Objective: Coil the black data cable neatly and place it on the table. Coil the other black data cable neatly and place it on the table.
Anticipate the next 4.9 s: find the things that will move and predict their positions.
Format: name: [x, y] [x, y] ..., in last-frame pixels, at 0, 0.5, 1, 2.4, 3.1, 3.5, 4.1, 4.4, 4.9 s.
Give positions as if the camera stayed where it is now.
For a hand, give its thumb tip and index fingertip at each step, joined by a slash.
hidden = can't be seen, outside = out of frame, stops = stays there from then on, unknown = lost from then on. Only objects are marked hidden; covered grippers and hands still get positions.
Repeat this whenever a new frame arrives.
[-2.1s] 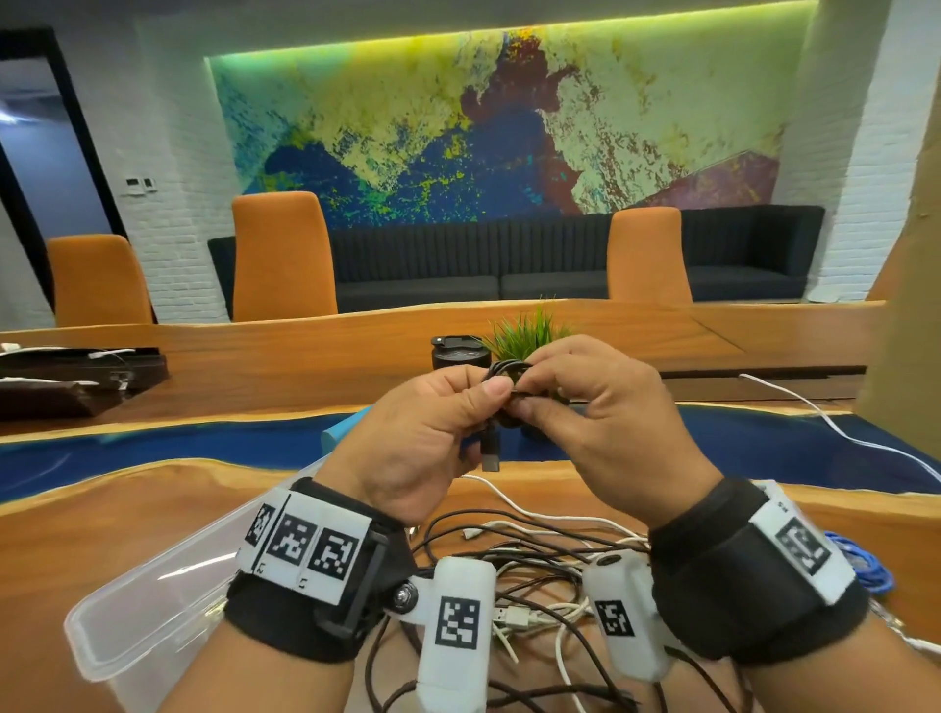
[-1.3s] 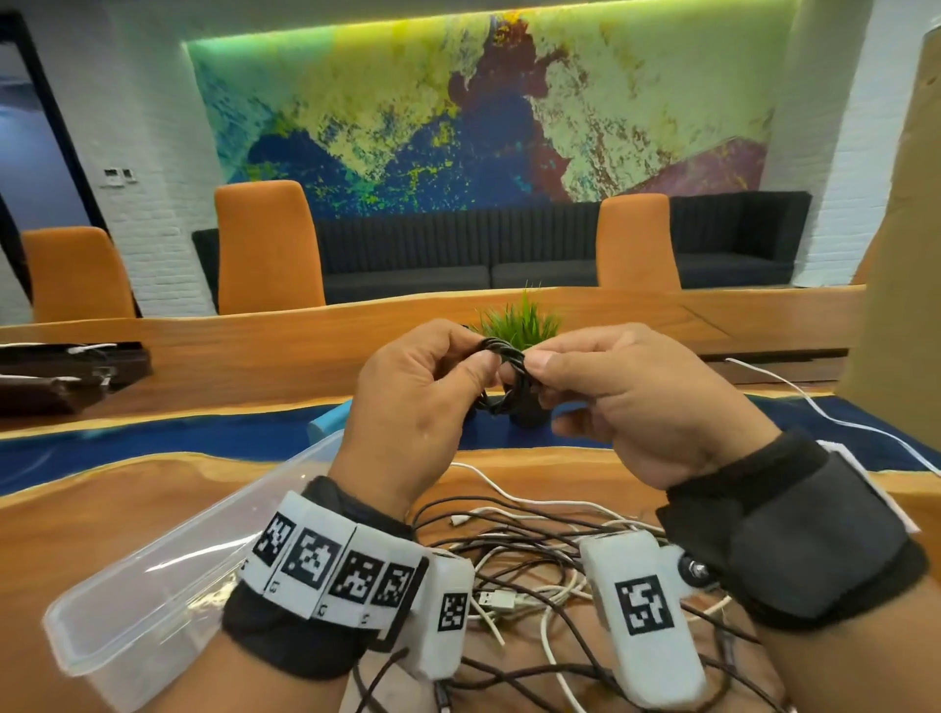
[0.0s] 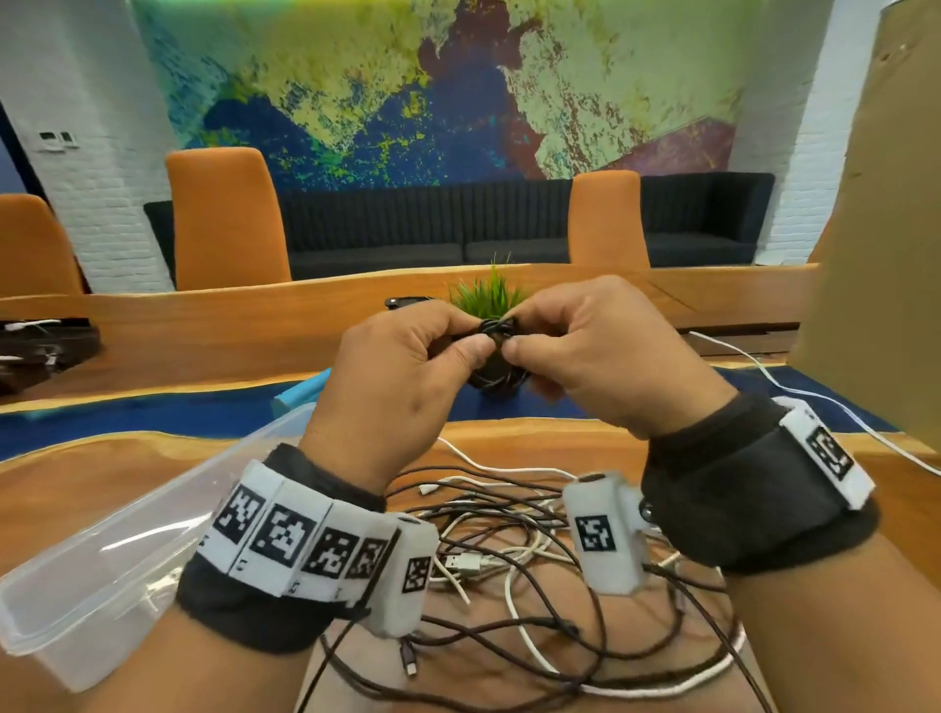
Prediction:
black data cable: [498, 353] [556, 389] [729, 499] hidden [735, 526] stops
black data cable with grey plugs: hidden hidden hidden [524, 576] [456, 314] [467, 322] [439, 315] [434, 409] [576, 348]
left hand: [485, 338]/[491, 329] [537, 368]/[536, 359] [448, 568]/[460, 555] [405, 674]/[440, 612] [341, 571]/[359, 545] [407, 558]/[376, 526] [377, 432]/[362, 432] [382, 424]/[374, 422] [343, 447]/[348, 440]
right hand: [504, 340]/[499, 354] [565, 375]/[546, 403] [738, 467]/[764, 480] [522, 523]/[532, 508] [508, 301]/[500, 314] [501, 322]/[496, 327] [523, 384]/[509, 387] [463, 424]/[450, 424] [494, 229]/[465, 257]

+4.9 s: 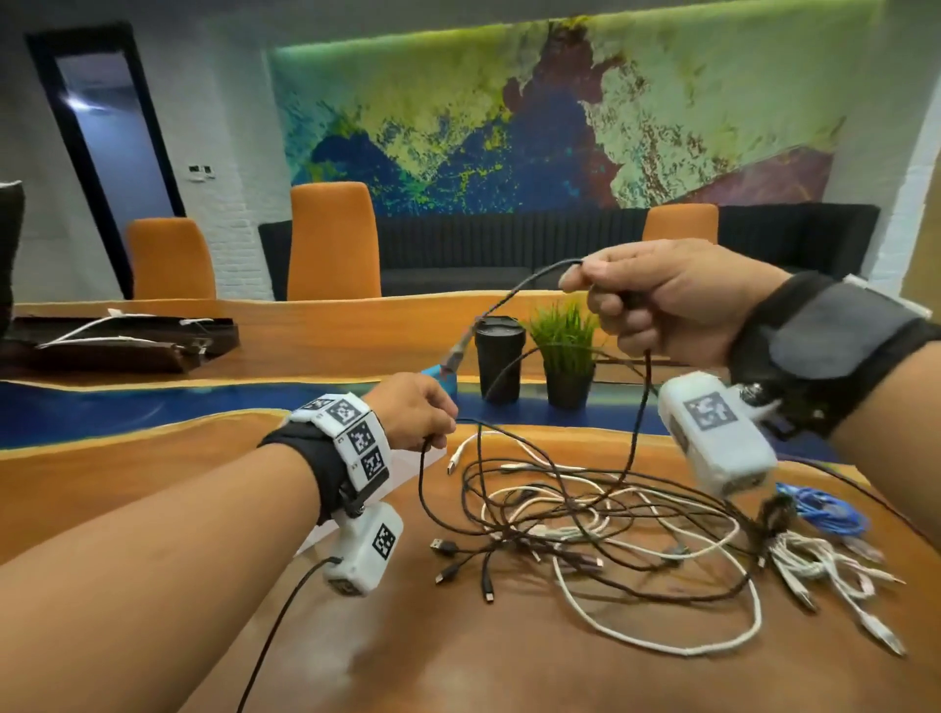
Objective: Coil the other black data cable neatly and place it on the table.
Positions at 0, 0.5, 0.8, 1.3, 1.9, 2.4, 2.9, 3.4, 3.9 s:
black data cable with grey plugs: [641, 360] [641, 292] [593, 278] [600, 355] [606, 237] [614, 290] [579, 264] [522, 330] [540, 306]
left hand: [449, 426]/[452, 421] [456, 183]/[481, 218] [575, 422]/[570, 392] [449, 225]/[440, 245] [568, 201]/[551, 232] [475, 298]/[492, 322] [520, 303]/[543, 315] [509, 301]/[532, 295] [519, 291]/[537, 310]
right hand: [585, 270]/[563, 289] [574, 152]/[551, 178] unknown

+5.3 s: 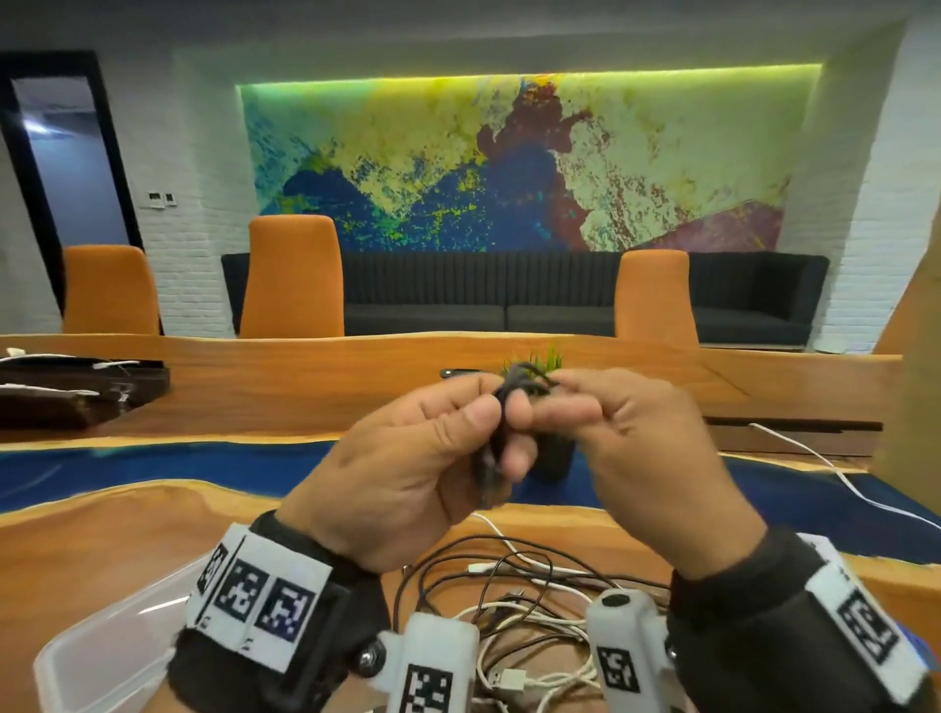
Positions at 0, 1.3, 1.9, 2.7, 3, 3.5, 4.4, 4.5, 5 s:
black data cable with grey plugs: [518, 404] [465, 393] [508, 418] [446, 373] [502, 400] [528, 408] [477, 412] [460, 405] [523, 401]
left hand: [505, 402]/[531, 417] [441, 353]/[457, 382] [497, 386]/[494, 397] [415, 365]/[431, 360] [465, 388]/[484, 386] [491, 397]/[503, 387] [456, 404]/[458, 391] [430, 389]/[438, 385] [485, 396]/[498, 384]
right hand: [553, 392]/[522, 396] [571, 402]/[546, 404] [533, 393]/[507, 385] [560, 405]/[532, 400] [581, 400]/[560, 410] [557, 398]/[519, 390] [639, 334]/[612, 341] [618, 359]/[594, 359] [607, 371]/[589, 363]

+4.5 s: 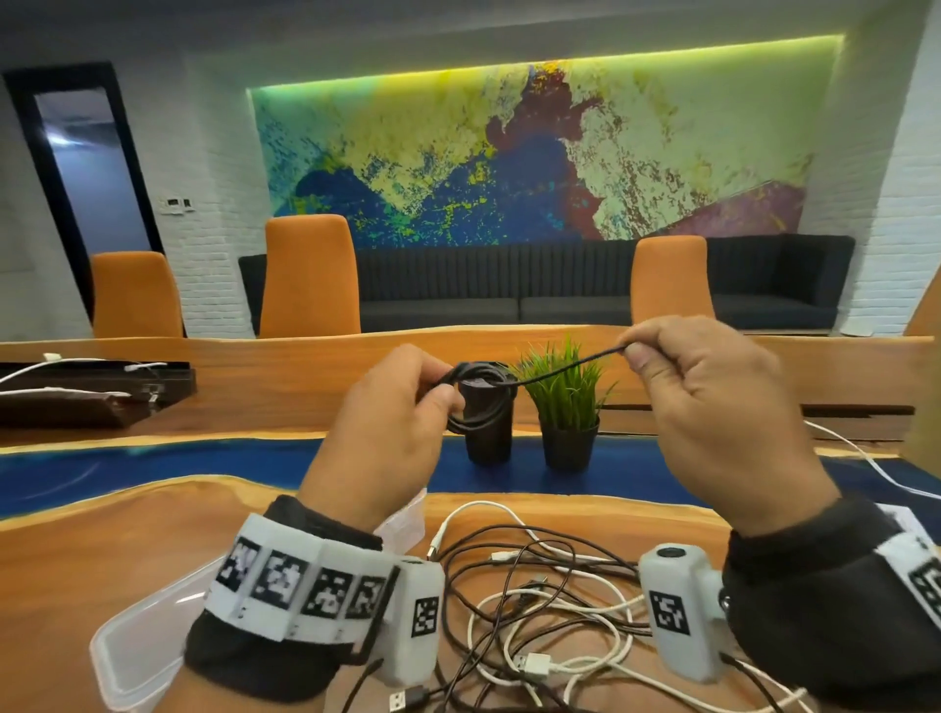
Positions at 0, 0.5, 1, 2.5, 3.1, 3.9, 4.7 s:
black data cable with grey plugs: [481, 395] [543, 390] [552, 397] [519, 408] [546, 418] [533, 413] [527, 450]
left hand: [451, 381]/[459, 377] [506, 385]/[518, 373] [518, 386]/[528, 374] [495, 381]/[503, 375] [536, 388]/[543, 380] [559, 443]/[539, 372] [525, 435]/[531, 422]
right hand: [638, 346]/[613, 347] [627, 358]/[608, 351] [571, 397]/[544, 383] [564, 401]/[550, 376] [559, 413]/[549, 413] [556, 392]/[530, 389] [557, 425]/[547, 421]

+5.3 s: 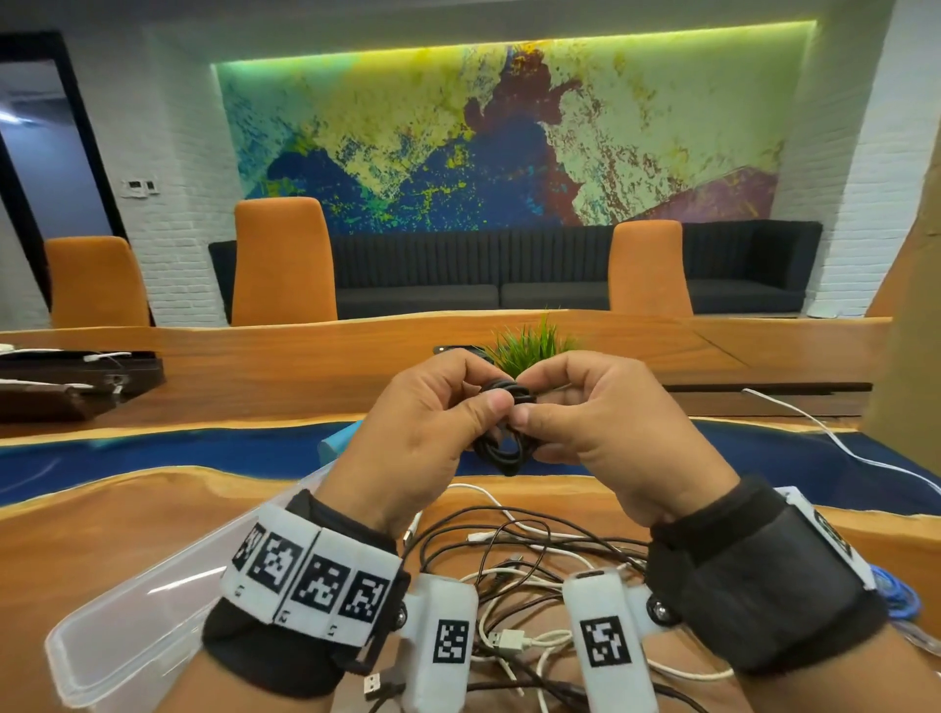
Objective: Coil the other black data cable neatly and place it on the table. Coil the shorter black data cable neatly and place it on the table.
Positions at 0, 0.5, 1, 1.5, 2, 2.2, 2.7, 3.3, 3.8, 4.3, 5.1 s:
black data cable with grey plugs: [506, 426] [522, 434] [524, 408] [517, 401] [546, 419] [560, 422] [554, 417] [550, 418] [849, 504] [807, 586] hidden
left hand: [501, 396]/[511, 391] [507, 407]/[523, 394] [532, 428]/[530, 400] [507, 418]/[502, 378] [529, 426]/[529, 391] [533, 437]/[531, 404] [522, 424]/[521, 397] [504, 413]/[511, 385] [574, 675]/[564, 633] [530, 657]/[544, 645] [440, 610]/[422, 613]
right hand: [510, 415]/[517, 386] [521, 415]/[507, 406] [527, 402]/[538, 375] [529, 391]/[539, 371] [540, 410]/[510, 395] [541, 429]/[519, 394] [542, 425]/[532, 374] [566, 403]/[554, 381] [842, 475]/[815, 466] [793, 542]/[796, 542] [507, 584]/[492, 579]

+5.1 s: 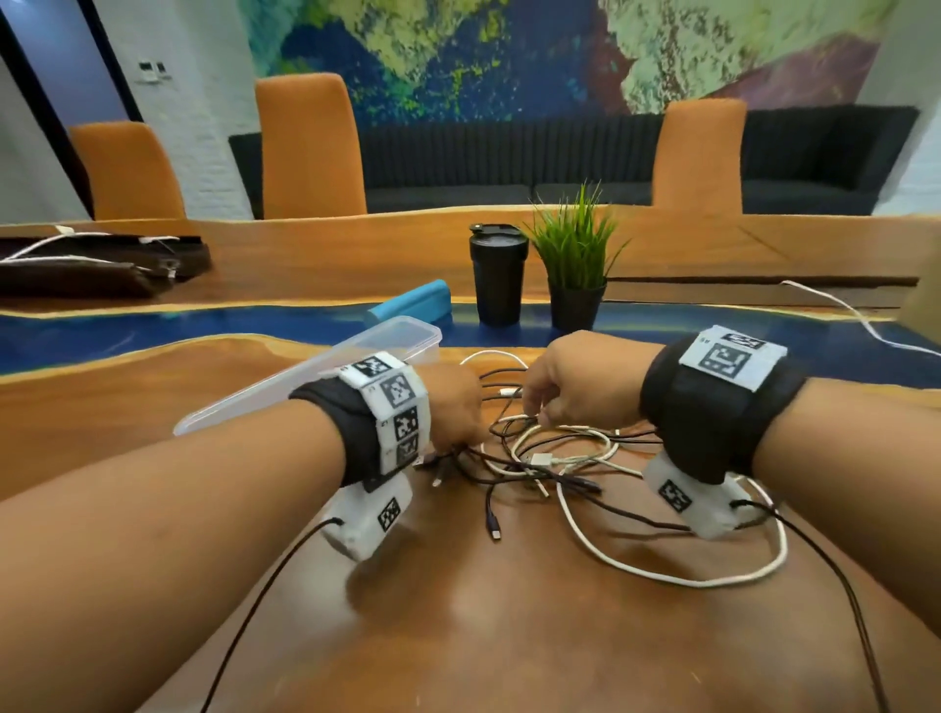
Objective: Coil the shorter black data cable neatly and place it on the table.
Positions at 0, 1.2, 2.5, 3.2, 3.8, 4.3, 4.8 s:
shorter black data cable: [507, 404] [586, 157] [626, 160] [590, 246] [563, 254] [542, 206] [568, 212]
left hand: [479, 433]/[463, 436] [501, 174]/[526, 187] [536, 213]/[564, 231] [569, 250]/[598, 254] [565, 239]/[586, 257] [517, 188]/[538, 195] [535, 196]/[563, 203]
right hand: [537, 412]/[524, 410] [597, 157]/[584, 186] [645, 125]/[634, 159] [603, 220]/[594, 228] [584, 224]/[573, 247] [621, 247]/[603, 249] [615, 203]/[595, 194]

